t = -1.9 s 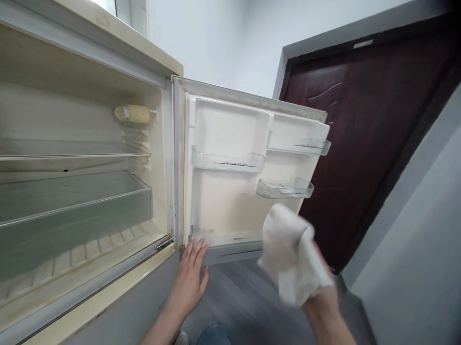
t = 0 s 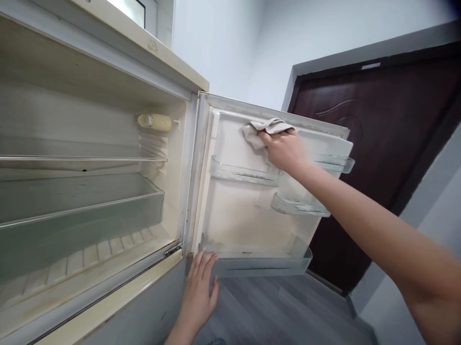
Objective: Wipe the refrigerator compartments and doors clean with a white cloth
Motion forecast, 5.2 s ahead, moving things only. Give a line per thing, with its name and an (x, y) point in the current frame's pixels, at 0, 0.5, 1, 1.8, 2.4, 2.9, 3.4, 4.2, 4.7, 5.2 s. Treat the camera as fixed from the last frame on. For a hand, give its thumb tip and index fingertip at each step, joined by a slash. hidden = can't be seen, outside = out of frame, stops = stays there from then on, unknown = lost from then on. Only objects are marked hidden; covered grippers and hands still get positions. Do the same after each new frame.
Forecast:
white cloth: (264, 131) (233, 140) (247, 153) (234, 156) (220, 158) (256, 163) (223, 151) (248, 169) (218, 177) (285, 196)
right hand: (267, 144)/(259, 133) (235, 154)/(219, 149) (258, 159)/(241, 157) unknown

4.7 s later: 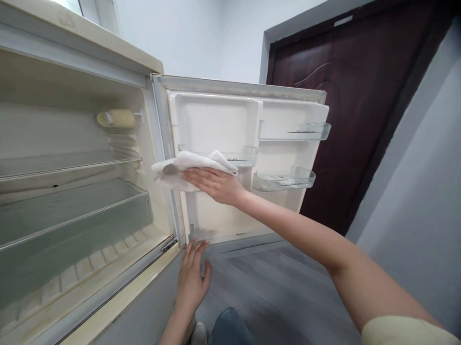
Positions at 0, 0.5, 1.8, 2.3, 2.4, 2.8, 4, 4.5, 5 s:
white cloth: (191, 168) (259, 174) (272, 116) (381, 57) (334, 81) (268, 114) (286, 125) (277, 123) (318, 100)
right hand: (206, 185)/(185, 176) (273, 188)/(252, 176) (272, 116)/(271, 116) (343, 74)/(340, 57) unknown

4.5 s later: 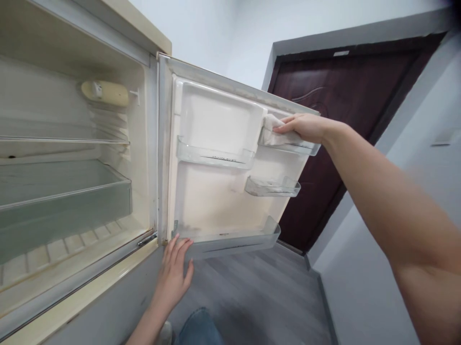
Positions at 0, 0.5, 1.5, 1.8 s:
white cloth: (277, 132) (317, 119) (319, 133) (264, 135)
right hand: (273, 134)/(271, 134) (335, 115)/(329, 114) (279, 154)/(283, 135) (263, 160)/(253, 141)

